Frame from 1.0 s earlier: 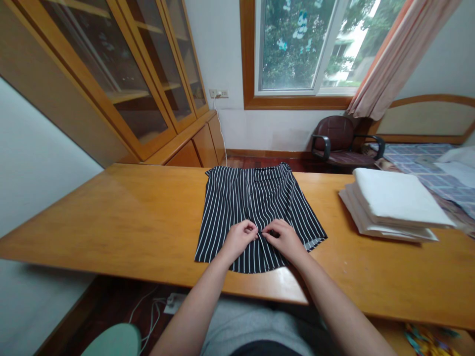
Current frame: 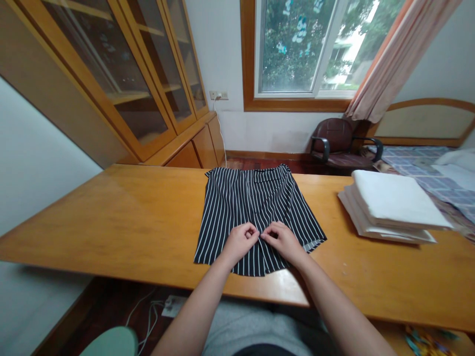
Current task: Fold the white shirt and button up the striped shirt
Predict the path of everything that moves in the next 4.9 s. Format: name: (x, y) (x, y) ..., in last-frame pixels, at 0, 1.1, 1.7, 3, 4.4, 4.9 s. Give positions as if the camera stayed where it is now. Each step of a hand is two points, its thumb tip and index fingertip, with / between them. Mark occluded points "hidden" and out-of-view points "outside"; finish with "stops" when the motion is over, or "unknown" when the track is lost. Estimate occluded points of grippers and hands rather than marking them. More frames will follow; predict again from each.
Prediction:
black and white striped shirt: (254, 210) (254, 209) (254, 209) (254, 209) (258, 238) (259, 244)
left hand: (257, 234)/(258, 237) (258, 235)/(258, 239) (258, 232)/(258, 235) (256, 231)/(257, 233) (256, 320)/(255, 330) (255, 214)/(254, 204)
right hand: (262, 235)/(264, 239) (262, 233)/(264, 237) (261, 229)/(263, 234) (262, 229)/(263, 234) (286, 266)/(286, 270) (273, 216)/(269, 207)

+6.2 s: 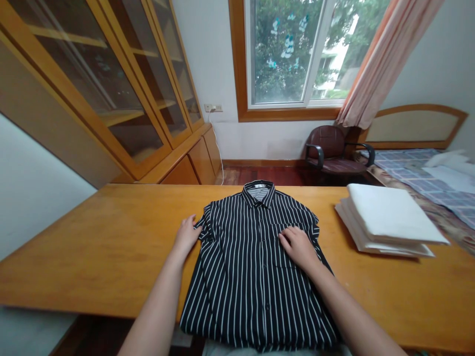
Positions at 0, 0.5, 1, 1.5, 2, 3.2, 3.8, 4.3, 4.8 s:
black and white striped shirt: (260, 263) (259, 263) (258, 264) (258, 263) (258, 261) (254, 260) (252, 258) (247, 257) (246, 258)
right hand: (280, 235)/(281, 240) (281, 235)/(282, 240) (281, 235)/(282, 240) (281, 235)/(282, 240) (280, 235)/(281, 239) (305, 219)/(304, 212) (319, 196)/(326, 190) (304, 216)/(309, 224) (317, 209)/(321, 207)

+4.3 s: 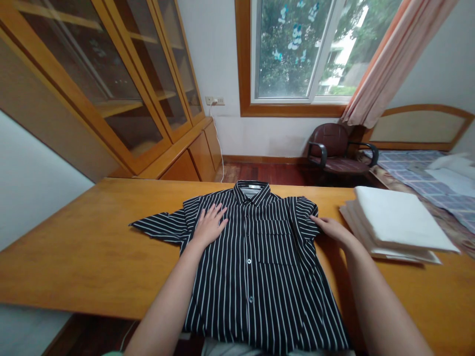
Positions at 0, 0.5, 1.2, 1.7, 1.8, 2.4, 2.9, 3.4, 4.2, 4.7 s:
right hand: (309, 218)/(313, 226) (323, 212)/(326, 210) (331, 210)/(330, 203) (325, 229)/(323, 231) (326, 223)/(326, 226) (335, 215)/(340, 204) (299, 232)/(286, 209) (296, 243)/(287, 227) (317, 233)/(313, 231) (310, 238)/(302, 228)

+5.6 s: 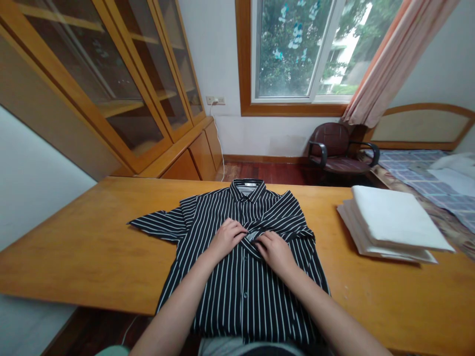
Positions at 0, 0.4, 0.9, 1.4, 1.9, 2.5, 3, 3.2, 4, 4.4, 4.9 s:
left hand: (246, 234)/(249, 234) (261, 232)/(258, 235) (259, 230)/(255, 229) (258, 229)/(257, 231) (260, 232)/(259, 233) (261, 233)/(260, 236) (261, 235)/(261, 238) (261, 235)/(261, 238) stops
right hand: (258, 243)/(256, 242) (271, 232)/(271, 234) (270, 230)/(269, 229) (266, 237)/(265, 237) stops

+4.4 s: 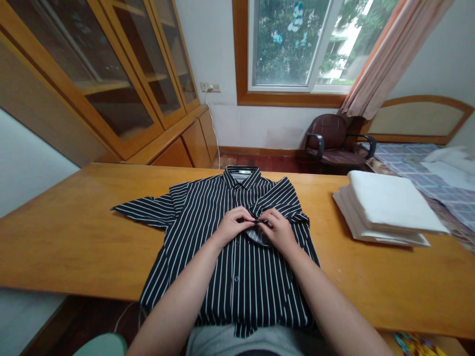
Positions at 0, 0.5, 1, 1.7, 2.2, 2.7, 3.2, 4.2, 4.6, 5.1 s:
left hand: (256, 223)/(255, 222) (254, 223)/(253, 224) (254, 221)/(254, 223) (251, 220)/(253, 222) (249, 220)/(253, 221) (249, 219)/(252, 223) (249, 219)/(252, 224) (237, 207)/(241, 208) (200, 197)/(203, 195) (148, 212)/(126, 212)
right hand: (260, 222)/(257, 222) (259, 223)/(256, 221) (260, 223)/(255, 221) (261, 223)/(255, 222) (262, 224)/(255, 222) (259, 222)/(254, 219) (258, 223)/(253, 221) (260, 225)/(254, 218) (266, 225)/(259, 219) (274, 224)/(265, 218)

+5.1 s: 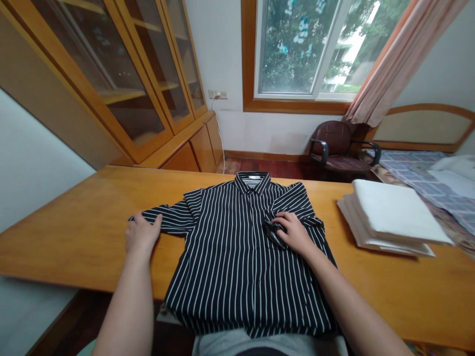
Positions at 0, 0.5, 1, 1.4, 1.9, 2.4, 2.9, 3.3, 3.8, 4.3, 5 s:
right hand: (280, 229)/(272, 223) (280, 229)/(272, 223) (281, 229)/(273, 223) (282, 231)/(272, 223) (284, 232)/(271, 219) (260, 220)/(261, 204) (266, 214)/(270, 211) (266, 214)/(266, 208) (265, 215)/(265, 214) (267, 214)/(263, 214) (266, 210)/(268, 219)

